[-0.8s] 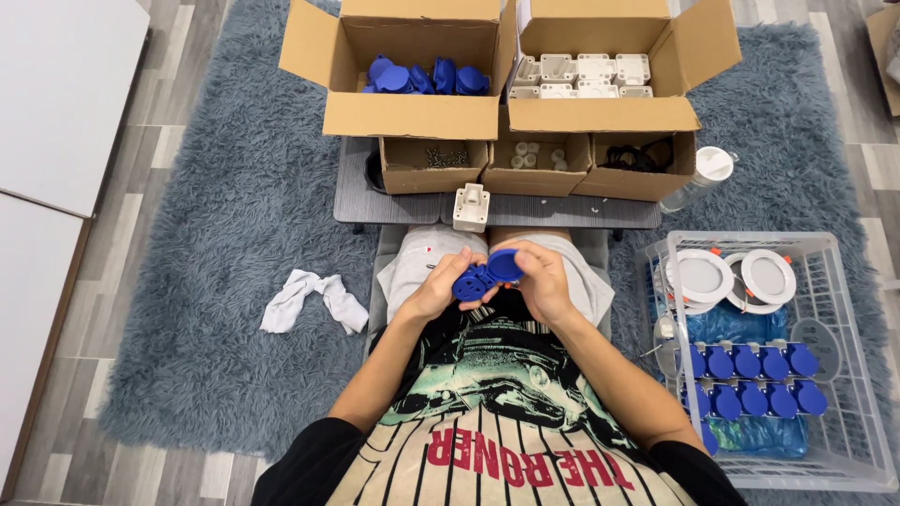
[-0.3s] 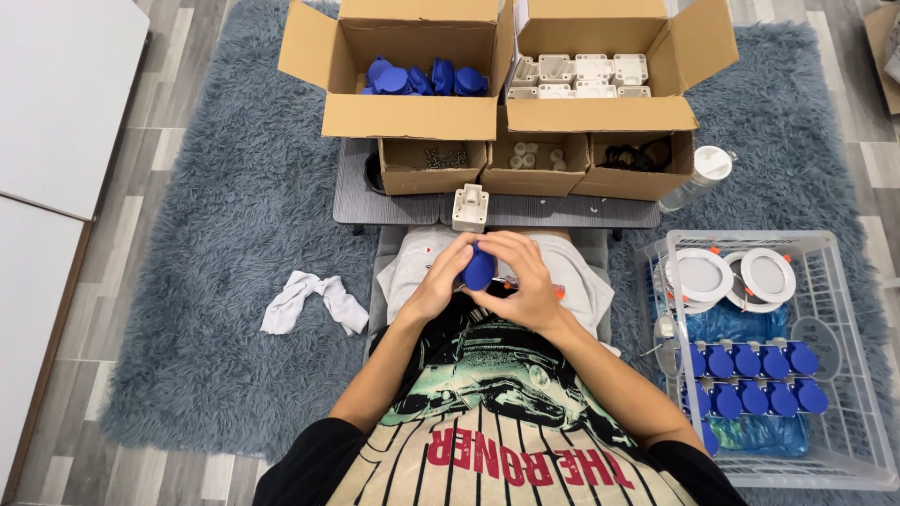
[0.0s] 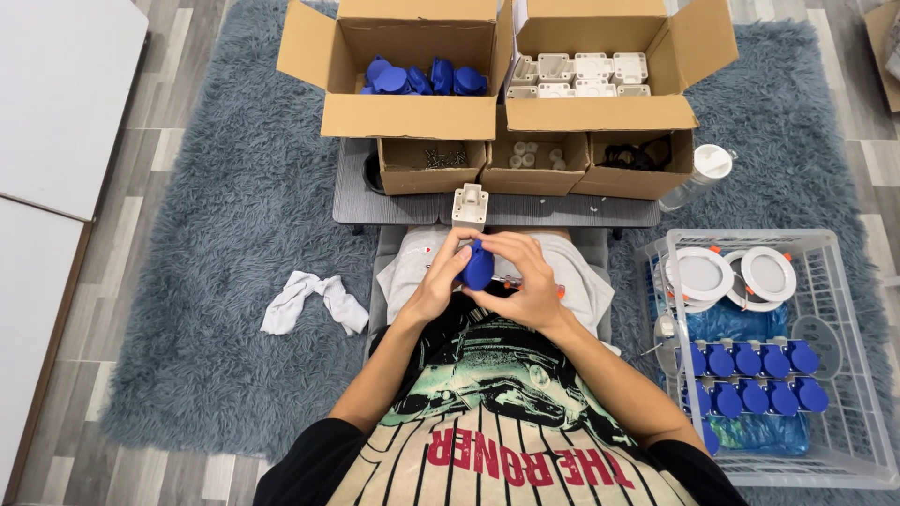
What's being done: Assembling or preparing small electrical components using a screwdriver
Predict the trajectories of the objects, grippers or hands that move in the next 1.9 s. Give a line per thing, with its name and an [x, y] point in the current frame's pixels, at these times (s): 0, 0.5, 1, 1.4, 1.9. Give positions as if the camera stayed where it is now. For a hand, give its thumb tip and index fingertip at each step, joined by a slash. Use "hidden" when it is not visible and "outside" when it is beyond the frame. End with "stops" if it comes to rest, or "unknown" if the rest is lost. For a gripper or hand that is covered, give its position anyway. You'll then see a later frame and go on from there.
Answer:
blue socket with hinged lid: [477, 267] [471, 275] [481, 265] [476, 251] [483, 248]
left hand: [464, 249]/[481, 238] [457, 242]/[487, 253] [466, 246]/[480, 237] [494, 272]/[483, 234] [484, 266]/[487, 226]
right hand: [465, 284]/[481, 242] [491, 294]/[493, 246] [468, 281]/[489, 239] [503, 254]/[503, 220] [499, 261]/[493, 245]

